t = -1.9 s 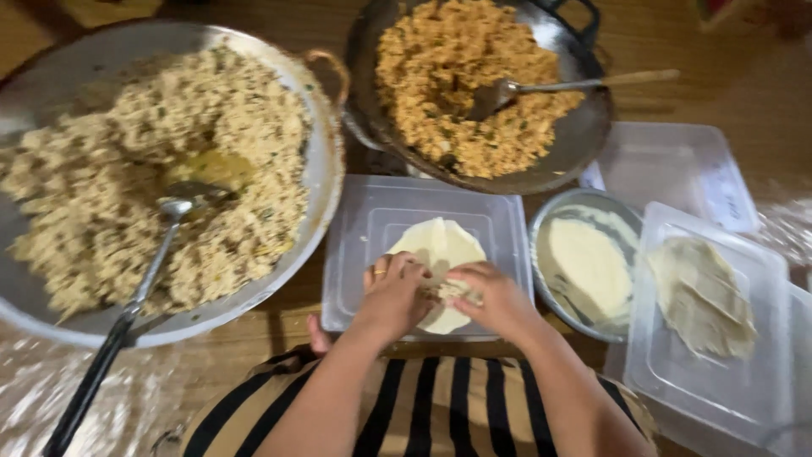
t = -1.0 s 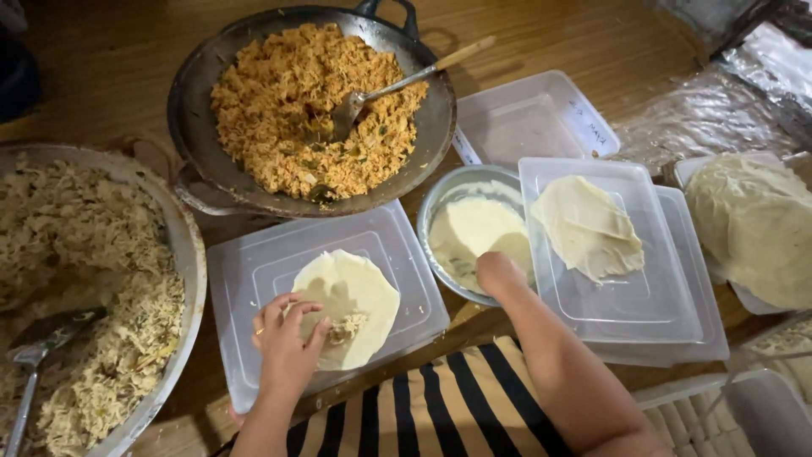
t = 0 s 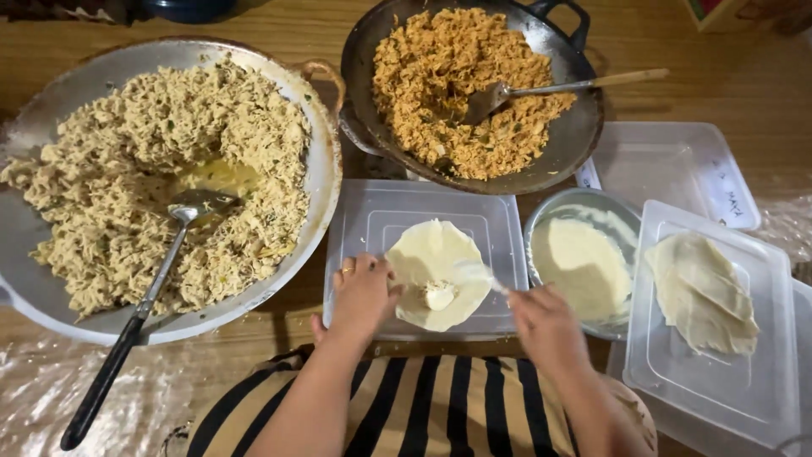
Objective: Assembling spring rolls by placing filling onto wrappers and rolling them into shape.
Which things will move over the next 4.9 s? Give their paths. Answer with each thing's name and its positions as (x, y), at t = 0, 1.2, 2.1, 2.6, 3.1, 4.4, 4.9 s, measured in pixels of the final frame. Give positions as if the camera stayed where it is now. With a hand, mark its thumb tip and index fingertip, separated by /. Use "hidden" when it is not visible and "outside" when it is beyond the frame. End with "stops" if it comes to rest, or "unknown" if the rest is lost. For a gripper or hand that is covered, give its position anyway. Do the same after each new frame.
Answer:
pale spring roll wrapper: (436, 274) (428, 260) (430, 256) (429, 254) (428, 255) (434, 279) (436, 268)
left hand: (397, 293)/(386, 281) (410, 277)/(401, 274) (384, 286)/(397, 273) (421, 302)/(420, 276) (420, 288)/(421, 275) (417, 304)/(418, 289) (418, 279)/(425, 270)
right hand: (515, 309)/(502, 301) (452, 279)/(452, 276) (479, 292)/(475, 270) (445, 275)/(444, 275) (438, 289)/(434, 275) (455, 298)/(450, 289) (446, 281)/(437, 269)

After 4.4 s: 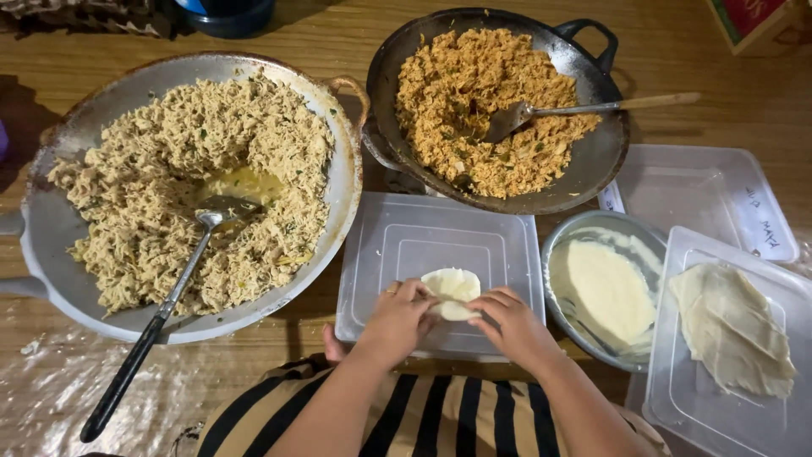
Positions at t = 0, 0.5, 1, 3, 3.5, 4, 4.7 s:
pale spring roll wrapper: (452, 297) (455, 285) (457, 277) outside outside hidden hidden
left hand: (435, 322)/(436, 306) (437, 296)/(444, 287) (436, 280)/(434, 266) unknown
right hand: (474, 318)/(469, 308) (466, 301)/(457, 287) (479, 281)/(473, 272) outside outside outside (709, 317)/(730, 299)

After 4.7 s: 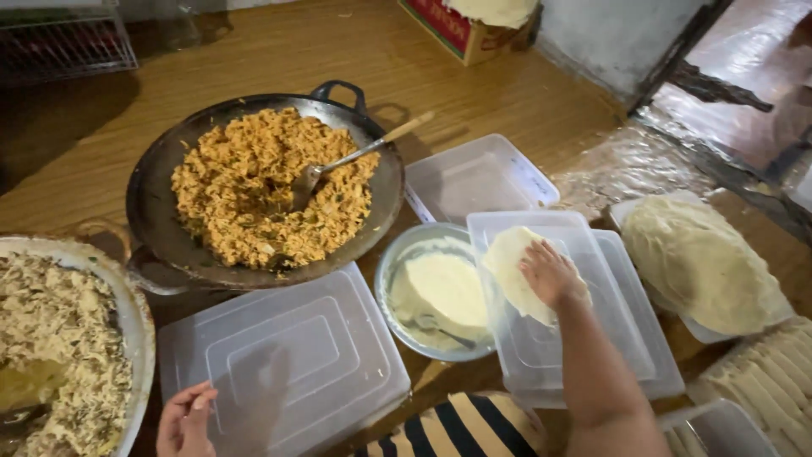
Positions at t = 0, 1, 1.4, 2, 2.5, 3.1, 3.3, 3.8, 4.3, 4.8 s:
pale spring roll wrapper: (523, 273) (523, 273) (523, 273) (523, 273) (525, 277) (547, 288) (558, 294) (590, 369) (394, 441) (317, 430)
clear rectangular plastic lid: (558, 302) (558, 302) (558, 302) (558, 302) (558, 302) (558, 302) (558, 302) (588, 373) (528, 445) (528, 445)
thin stack of wrappers: (525, 277) (525, 277) (525, 277) (525, 277) (525, 277) (525, 277) (525, 277) (588, 327) (566, 345) (566, 345)
left hand: (197, 402)/(197, 395) (232, 392)/(235, 384) (234, 395)/(238, 385) (238, 394)/(243, 384) (244, 396)/(250, 386) (238, 395)/(244, 384) (239, 392)/(244, 386) (235, 401)/(237, 392) outside/(307, 449) outside
right hand: (520, 271)/(528, 249) (529, 267)/(527, 253) (527, 272)/(521, 253) (505, 276)/(506, 268) (517, 268)/(514, 262) (558, 303)/(563, 303) (575, 335)/(559, 318) (603, 388)/(604, 386) outside outside

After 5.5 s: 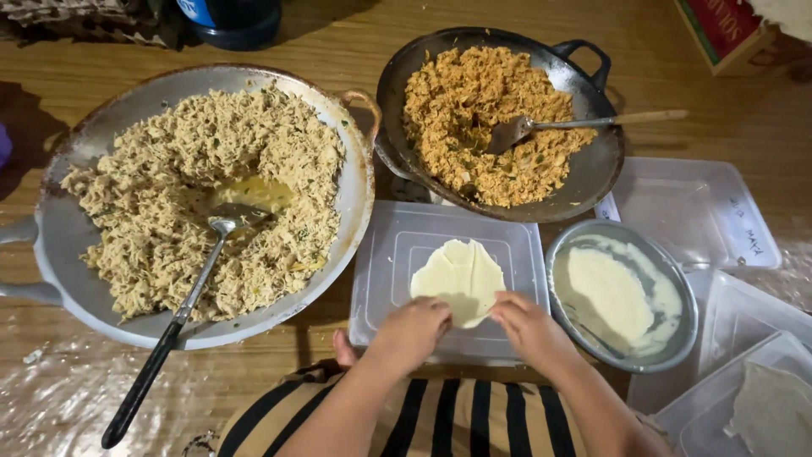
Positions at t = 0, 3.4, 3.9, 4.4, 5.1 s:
pinch of shredded chicken filling: hidden hidden hidden (349, 216) (455, 268)
left hand: (448, 316)/(445, 313) (500, 352)/(498, 335) unknown
right hand: (498, 314)/(495, 315) (334, 206)/(339, 195) (334, 210)/(333, 205) (340, 207)/(341, 204) (466, 270)/(453, 262)

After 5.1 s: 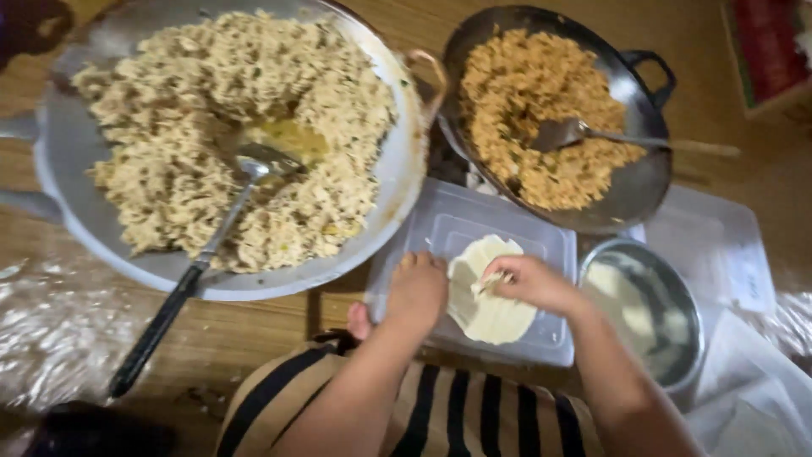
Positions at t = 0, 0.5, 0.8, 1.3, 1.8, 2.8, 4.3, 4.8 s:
small metal spoon: hidden hidden hidden hidden hidden hidden (628, 365) (533, 328)
pinch of shredded chicken filling: (488, 283) (487, 304) (491, 306) (502, 306) (481, 307) (478, 315) stops
left hand: (439, 278)/(437, 274) (480, 319)/(484, 292) (483, 313)/(478, 303) (491, 319)/(489, 309) (470, 300)/(467, 292) (489, 330)/(493, 304) (469, 298)/(467, 285) (450, 297)/(449, 284)
right hand: (500, 289)/(487, 276) (503, 316)/(495, 297) (516, 307)/(512, 294) (517, 314)/(514, 302) (432, 234)/(433, 216) (625, 318)/(620, 306) (638, 387)/(628, 381) (557, 352)/(555, 341)

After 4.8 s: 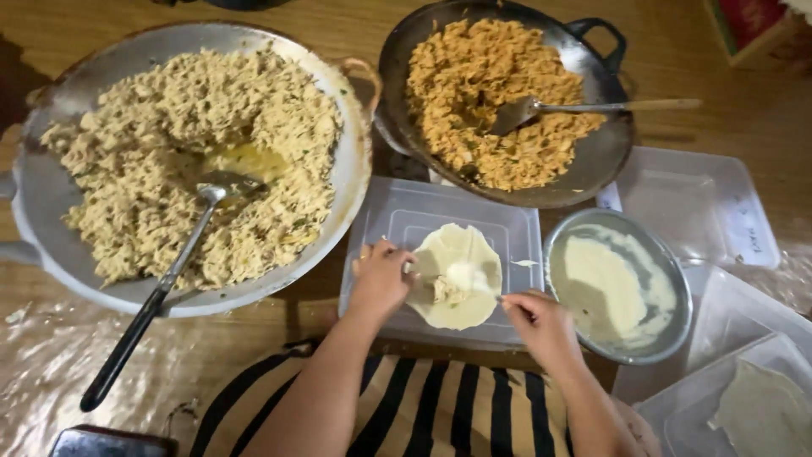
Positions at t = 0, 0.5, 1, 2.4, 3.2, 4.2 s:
pale spring roll wrapper: (453, 275) (453, 275) (445, 269) (444, 253) (453, 256) (457, 250)
small metal spoon: (478, 286) (584, 280) (583, 313) stops
left hand: (412, 276)/(410, 263) (417, 320)/(412, 310) (423, 303)/(420, 301) (393, 274)/(395, 272) (434, 295)/(440, 279) (445, 272)/(440, 258)
right hand: (514, 306)/(511, 297) (593, 301)/(592, 297) (467, 316)/(473, 301) (445, 291)/(438, 275) (464, 286)/(461, 284) (466, 282)/(467, 269)

